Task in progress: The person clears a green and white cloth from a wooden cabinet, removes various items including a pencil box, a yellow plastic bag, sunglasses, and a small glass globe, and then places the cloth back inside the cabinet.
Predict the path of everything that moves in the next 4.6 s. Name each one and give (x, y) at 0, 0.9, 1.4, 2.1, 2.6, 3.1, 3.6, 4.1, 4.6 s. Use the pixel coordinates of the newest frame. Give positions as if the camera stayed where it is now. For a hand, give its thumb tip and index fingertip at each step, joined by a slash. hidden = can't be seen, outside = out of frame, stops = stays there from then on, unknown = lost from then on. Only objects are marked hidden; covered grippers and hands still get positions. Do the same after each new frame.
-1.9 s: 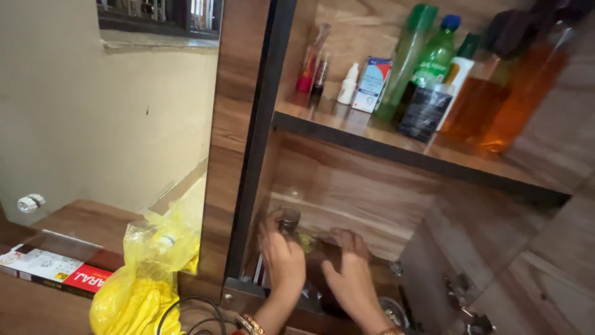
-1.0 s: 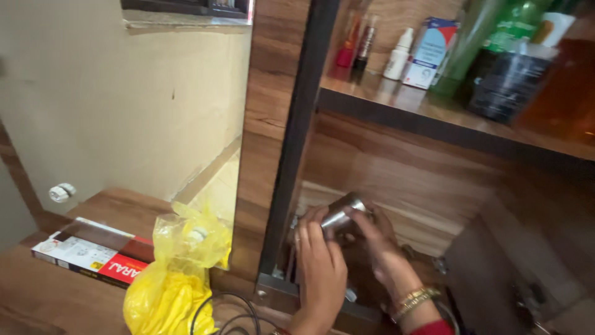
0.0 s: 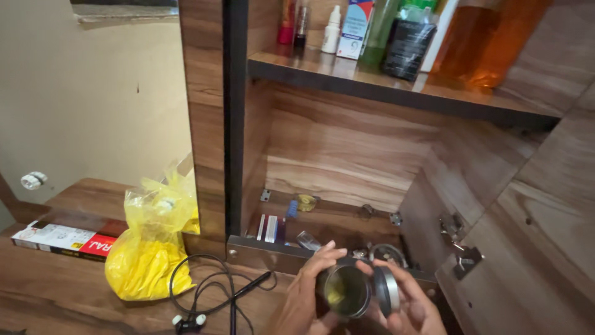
small steel canister: (344, 290) (396, 330) (406, 314) outside stops
round steel lid: (387, 290) (415, 330) (415, 301) (421, 324) stops
coiled yellow measuring tape: (306, 202) (306, 202) (306, 202) (306, 202) (290, 207) (289, 211) (300, 210) stops
left hand: (354, 308)/(334, 261) (392, 328)/(394, 303) (392, 331)/(381, 267) (265, 218)/(262, 187) (258, 217)/(259, 187) (265, 217)/(271, 193) (275, 207)/(278, 199) (290, 212)/(284, 206) (286, 206)/(283, 205)
right hand: (390, 313)/(379, 263) (417, 302)/(406, 299) (402, 318)/(435, 279) (306, 222)/(305, 197) (292, 215)/(295, 194) (298, 211)/(300, 203) (315, 208)/(312, 207) (316, 207)/(304, 208) (301, 215)/(299, 206)

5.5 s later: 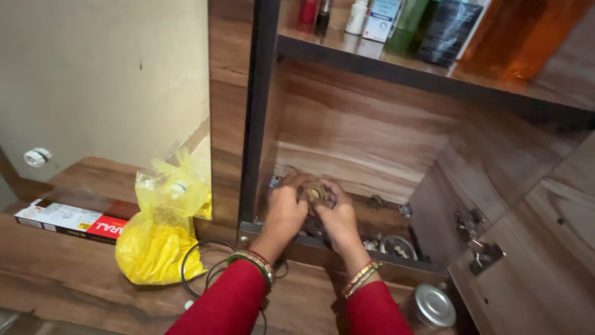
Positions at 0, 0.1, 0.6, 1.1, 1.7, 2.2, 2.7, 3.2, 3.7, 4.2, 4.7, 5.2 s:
coiled yellow measuring tape: (318, 194) (320, 193) (321, 198) (311, 260) (280, 299) stops
blue plastic clip: (280, 195) (280, 195) (280, 195) (280, 195) (280, 195) hidden hidden hidden hidden hidden hidden (308, 188)
purple and white box: hidden hidden hidden (277, 216) hidden hidden hidden hidden hidden (288, 206) (297, 203) (320, 181)
left hand: (307, 190)/(313, 174) (311, 195)/(311, 180) (317, 193)/(316, 183) (315, 254)/(315, 240) (290, 228)/(290, 220) (270, 203)/(275, 169) (272, 170)/(273, 156) (271, 172)/(267, 161) (283, 204)/(279, 196) (291, 204)/(279, 198) (281, 214)/(275, 207) (308, 219)/(313, 195)
right hand: (313, 200)/(317, 181) (314, 198)/(319, 181) (317, 202)/(321, 185) (321, 263)/(321, 244) (300, 282)/(302, 275) (307, 208)/(302, 192) (270, 216)/(270, 177) (269, 228)/(280, 186) (274, 229)/(285, 207) (287, 213)/(291, 205) (310, 200)/(311, 193) (330, 181)/(330, 175)

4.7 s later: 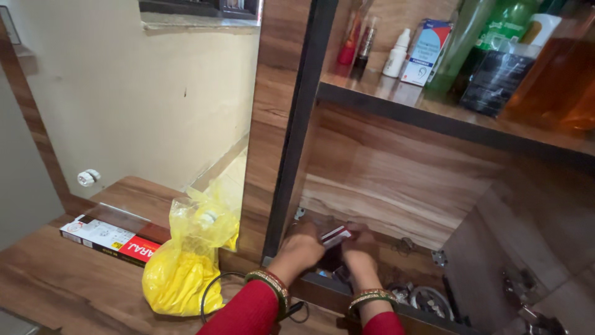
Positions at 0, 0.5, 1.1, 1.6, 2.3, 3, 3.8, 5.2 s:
blue plastic clip: hidden (351, 224) (347, 305) (349, 319) (335, 312) stops
purple and white box: (336, 236) (366, 220) (368, 319) outside outside stops
left hand: (317, 246)/(312, 238) (350, 259)/(357, 234) outside/(361, 321) outside (338, 254)/(339, 247) (319, 253)/(311, 251) (348, 227)/(352, 219) (350, 230)/(355, 225)
right hand: (349, 234)/(350, 227) (376, 219)/(376, 212) (387, 312)/(383, 300) (375, 318)/(389, 311) (354, 239)/(360, 233) (347, 247)/(355, 238) (361, 255)/(371, 233) (359, 251)/(370, 226)

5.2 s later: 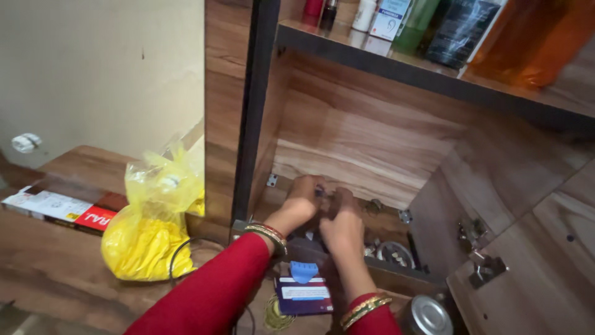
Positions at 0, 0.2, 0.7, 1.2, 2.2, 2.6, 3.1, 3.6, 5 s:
small dark trinkets: (321, 192) (317, 197) (310, 211) (302, 257) (282, 268) (312, 249) hidden hidden hidden
tangled brown string: (374, 206) (374, 206) (374, 206) (374, 206) (374, 206) (374, 206) (374, 206) (374, 206) (344, 203)
left hand: (319, 195)/(324, 190) (323, 202)/(323, 197) (314, 211)/(316, 205) (285, 265)/(292, 256) (266, 269)/(281, 258) (302, 244)/(309, 238) (327, 220)/(328, 221) (325, 204)/(335, 192) (329, 209)/(331, 210)
right hand: (327, 213)/(337, 189) (324, 215)/(329, 192) (319, 218)/(323, 210) (303, 273)/(309, 261) (296, 277)/(296, 262) (323, 272)/(321, 259) (403, 219)/(397, 203) (386, 212)/(380, 191) (345, 225)/(345, 216)

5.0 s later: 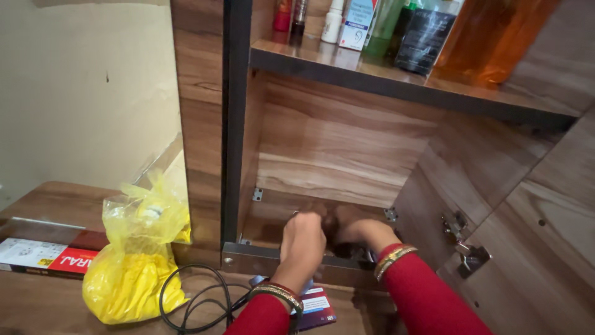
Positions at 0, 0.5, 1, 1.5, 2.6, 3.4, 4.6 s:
tangled brown string: (330, 221) (326, 203) (321, 202) (315, 221) (320, 215) (271, 237) (233, 285)
left hand: (315, 227)/(318, 227) (326, 206)/(322, 198) (317, 211)/(314, 205) (308, 210)/(314, 202) (325, 229)/(319, 203) (277, 237)/(282, 222) (266, 277)/(265, 265)
right hand: (333, 241)/(332, 231) (334, 208)/(332, 198) (331, 205)/(336, 198) (332, 217)/(330, 210) (332, 222)/(332, 213) (280, 254)/(277, 222) (301, 261)/(294, 245)

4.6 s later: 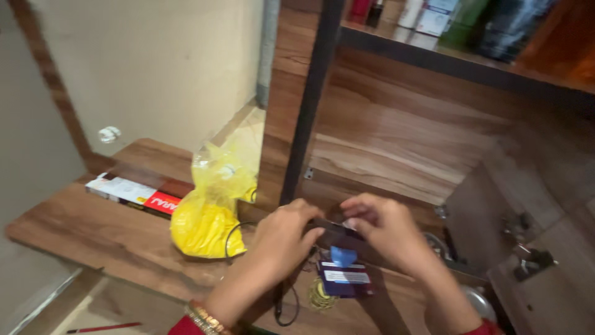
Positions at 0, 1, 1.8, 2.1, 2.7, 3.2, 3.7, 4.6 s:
small clear plastic packet: hidden hidden hidden hidden (373, 196) (360, 194) (361, 191) (342, 257)
thin red pencil: hidden hidden hidden hidden (352, 199) (340, 189) (343, 173) hidden
left hand: (320, 230)/(319, 219) (327, 179)/(338, 163) (331, 184)/(339, 164) (329, 183)/(339, 158) (323, 179)/(328, 153) (325, 180)/(327, 154) (323, 179)/(325, 150) (300, 203)/(308, 197)
right hand: (352, 223)/(345, 207) (358, 217)/(354, 210) (352, 226)/(360, 222) (362, 215)/(351, 197) (385, 203)/(379, 194) (358, 202)/(355, 193) (368, 200)/(359, 192) (349, 268)/(340, 244)

